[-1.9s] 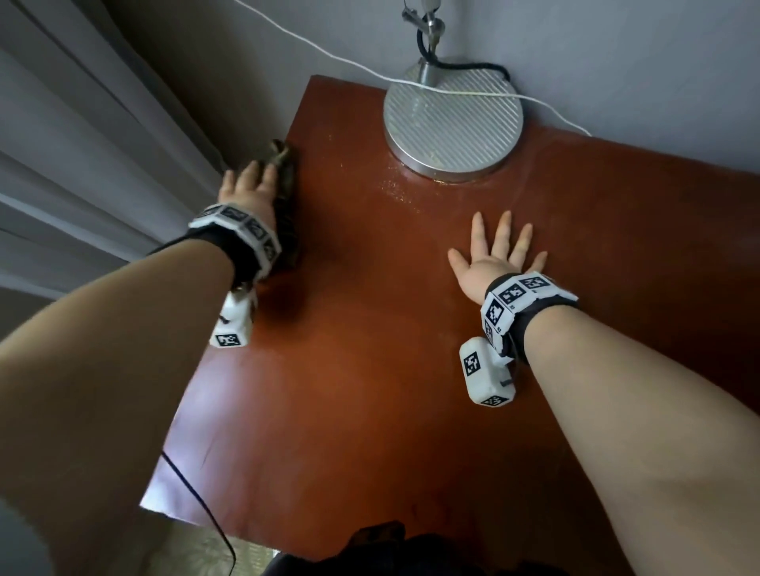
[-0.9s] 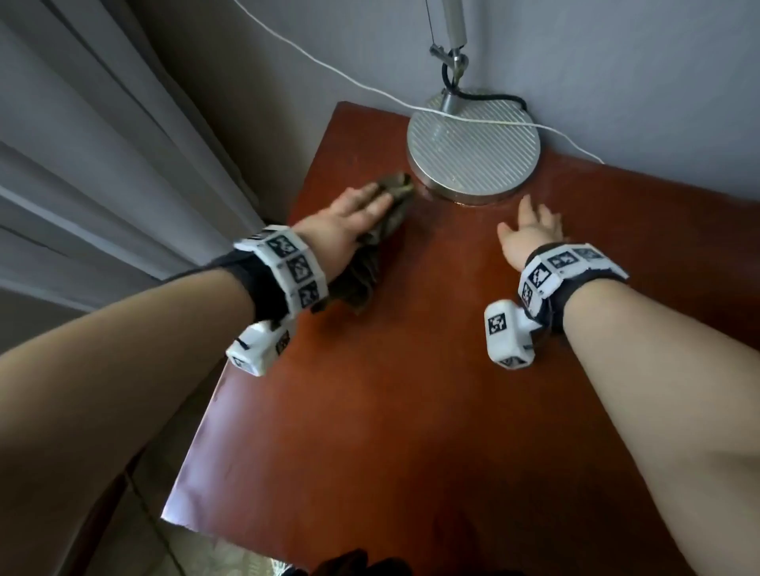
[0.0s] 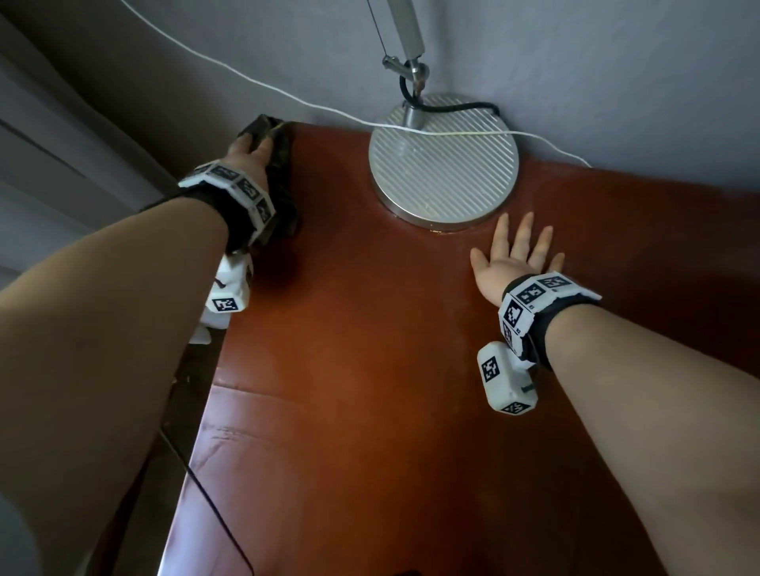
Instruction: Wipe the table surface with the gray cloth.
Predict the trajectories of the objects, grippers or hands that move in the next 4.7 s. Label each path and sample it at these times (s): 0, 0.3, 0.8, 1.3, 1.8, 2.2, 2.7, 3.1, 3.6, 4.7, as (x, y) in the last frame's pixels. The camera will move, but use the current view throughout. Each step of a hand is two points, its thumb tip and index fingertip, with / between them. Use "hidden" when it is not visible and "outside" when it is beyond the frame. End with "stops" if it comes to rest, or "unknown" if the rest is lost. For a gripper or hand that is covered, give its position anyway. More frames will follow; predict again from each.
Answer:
dark gray cloth: (280, 176) (351, 230) (314, 152) (344, 194) (424, 268) (412, 295) (438, 284) (497, 263) (543, 175) (512, 349)
left hand: (271, 188)/(272, 131) (326, 217)/(357, 175) (309, 181)/(294, 109) (327, 205)/(334, 150) (403, 267)/(420, 219) (369, 271)/(369, 221) (382, 300)/(374, 252) (425, 316)/(389, 249) stops
right hand: (473, 252)/(502, 217) (472, 250)/(501, 217) (471, 248)/(499, 214) (471, 248)/(499, 215) (469, 251)/(498, 215) (467, 229)/(487, 203) (442, 296)/(412, 253) (513, 269)/(471, 250) (555, 185)/(554, 139) (552, 338)/(486, 307)

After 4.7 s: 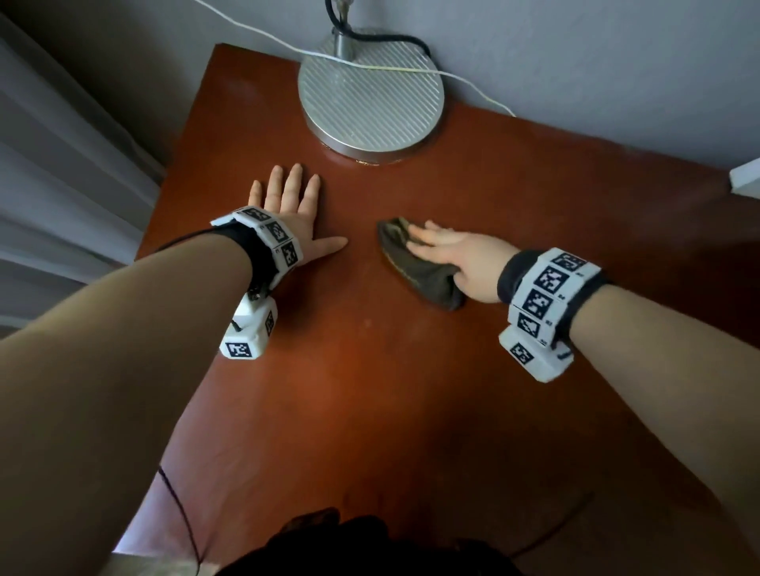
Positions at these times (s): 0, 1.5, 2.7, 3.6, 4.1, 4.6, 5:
dark gray cloth: (420, 268) (346, 485) (365, 378) (78, 515) (291, 273) (343, 197) (432, 184)
left hand: (347, 242)/(317, 175) (97, 514)/(110, 440) (72, 514)/(67, 423) outside (153, 362)/(134, 301) (291, 271)/(272, 221) (318, 279)/(294, 216)
right hand: (459, 262)/(403, 233) (369, 527)/(370, 444) (371, 408)/(398, 351) (155, 497)/(75, 501) (328, 298)/(294, 228) (384, 207)/(336, 167) (461, 199)/(424, 162)

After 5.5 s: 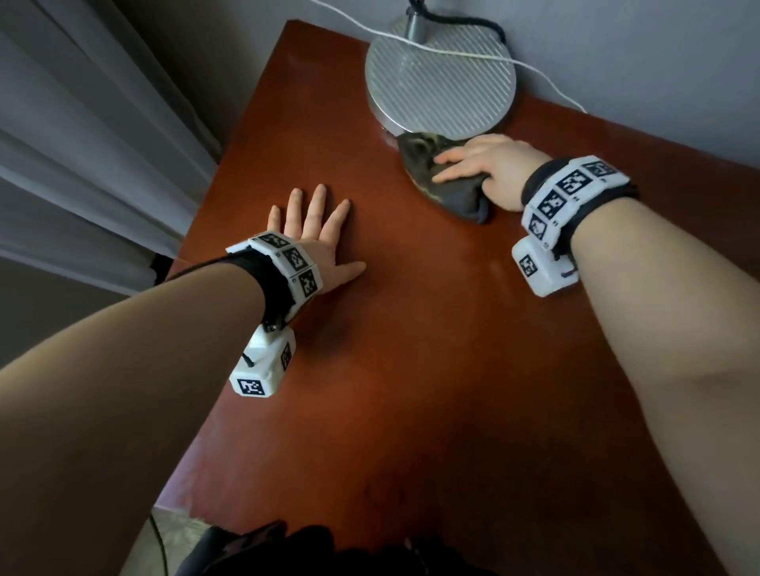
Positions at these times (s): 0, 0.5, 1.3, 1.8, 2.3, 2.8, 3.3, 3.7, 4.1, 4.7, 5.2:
dark gray cloth: (444, 181) (537, 103) (291, 257) (296, 227) (372, 349) (506, 537) (728, 353) (524, 362) (648, 229) (479, 536) (634, 448)
left hand: (365, 265)/(347, 199) (366, 263)/(347, 199) (244, 361)/(201, 268) (240, 386)/(191, 288) (232, 397)/(201, 311) (283, 484)/(287, 399) (475, 384)/(463, 309) (472, 396)/(462, 305) (472, 396)/(462, 305) (434, 428)/(458, 369) (504, 456)/(509, 387)
right hand: (486, 176)/(429, 174) (540, 139)/(539, 98) (328, 271)/(286, 253) (317, 250)/(295, 224) (394, 377)/(367, 335) (529, 557)/(503, 488) (707, 370)/(729, 353) (552, 386)/(512, 350) (662, 268)/(650, 217) (548, 552)/(463, 535) (673, 477)/(639, 409)

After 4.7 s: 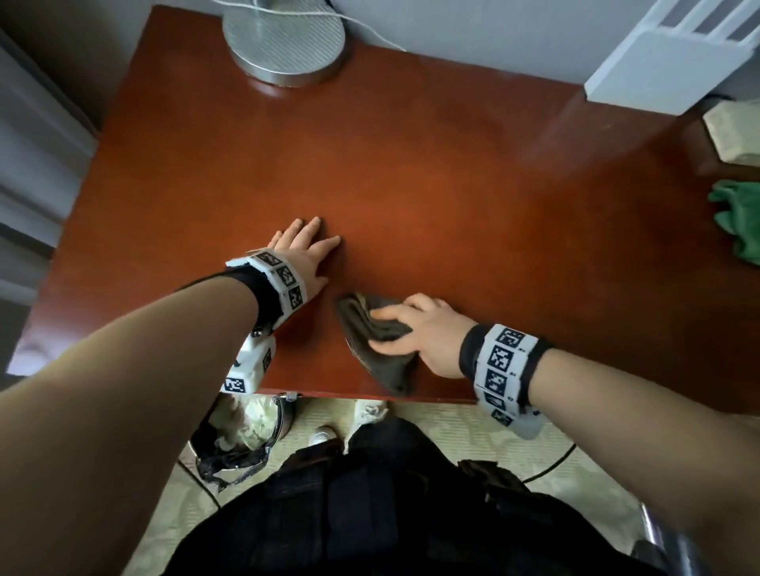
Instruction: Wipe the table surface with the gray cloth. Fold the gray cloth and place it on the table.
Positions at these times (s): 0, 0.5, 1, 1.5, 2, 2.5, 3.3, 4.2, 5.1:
dark gray cloth: (374, 340) (465, 237) (599, 134) (578, 113) (544, 66) (541, 131) (508, 390) (720, 270) (722, 372)
left hand: (327, 276)/(338, 231) (379, 275)/(375, 231) (484, 197)/(460, 152) (495, 194)/(463, 145) (492, 195)/(461, 146) (492, 196)/(460, 148) (422, 314)/(417, 264) (506, 333)/(500, 278) (641, 300)/(609, 311)
right hand: (424, 334)/(362, 343) (472, 233)/(453, 208) (590, 155)/(582, 135) (570, 127)/(563, 120) (531, 82)/(538, 79) (546, 136)/(510, 122) (518, 364)/(470, 366) (705, 268)/(704, 240) (668, 339)/(647, 298)

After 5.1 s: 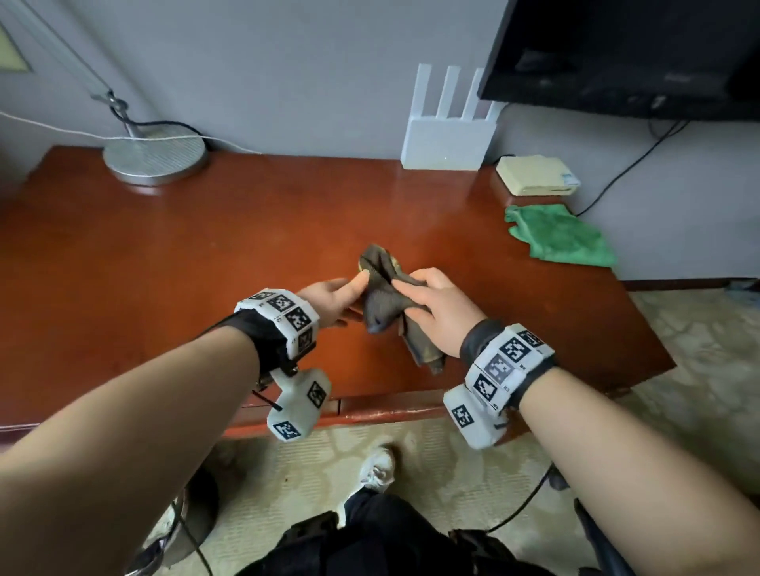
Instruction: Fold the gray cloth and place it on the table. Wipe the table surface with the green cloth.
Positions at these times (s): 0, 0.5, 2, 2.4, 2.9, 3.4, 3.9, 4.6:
dark gray cloth: (392, 303) (477, 311) (614, 302) (605, 302) stops
green cloth: (558, 235) (558, 235) (558, 235) (531, 242) (471, 244) (474, 269) (500, 299) (485, 398)
left hand: (368, 275)/(370, 294) (446, 267)/(448, 262) (570, 269)/(565, 268) (473, 270)/(445, 246) (468, 283)/(441, 252) (431, 319)/(406, 280) (440, 320)/(411, 285) (441, 321)/(411, 285)
right hand: (406, 303)/(392, 278) (487, 279)/(523, 208) (618, 277)/(621, 285) (553, 232)/(559, 209) (499, 241)/(490, 219) (496, 270)/(493, 252) (513, 304)/(519, 286) (511, 389)/(496, 359)

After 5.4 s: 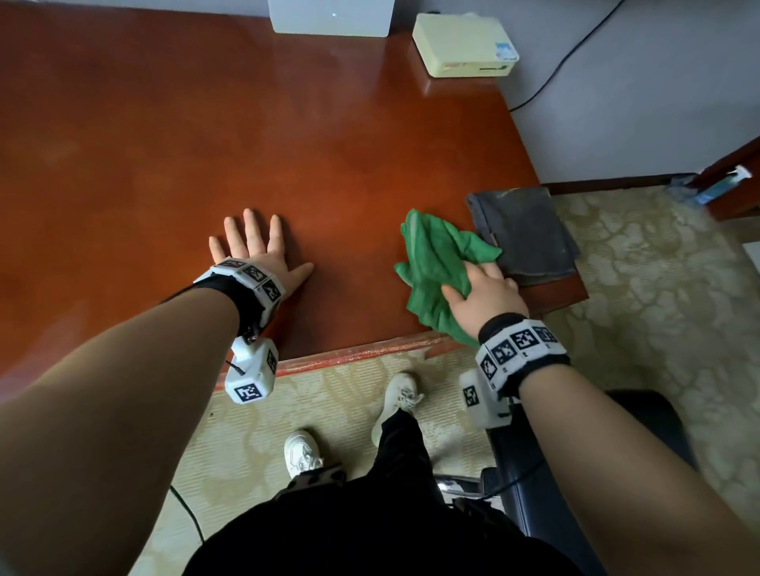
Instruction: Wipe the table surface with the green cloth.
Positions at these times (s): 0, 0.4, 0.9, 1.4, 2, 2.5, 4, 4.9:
green cloth: (442, 273) (397, 241) (273, 263) (246, 261) (146, 248) (118, 370) (143, 340) (265, 183)
left hand: (314, 265)/(275, 217) (236, 295)/(208, 235) (176, 316)/(124, 269) (168, 323)/(124, 271) (46, 385)/outside (68, 400)/outside (28, 423)/outside (197, 242)/(127, 192)
right hand: (444, 283)/(461, 261) (406, 258)/(419, 223) (300, 264)/(294, 228) (273, 252)/(268, 214) (178, 230)/(159, 201) (141, 327)/(96, 327) (193, 330)/(157, 314) (289, 196)/(274, 164)

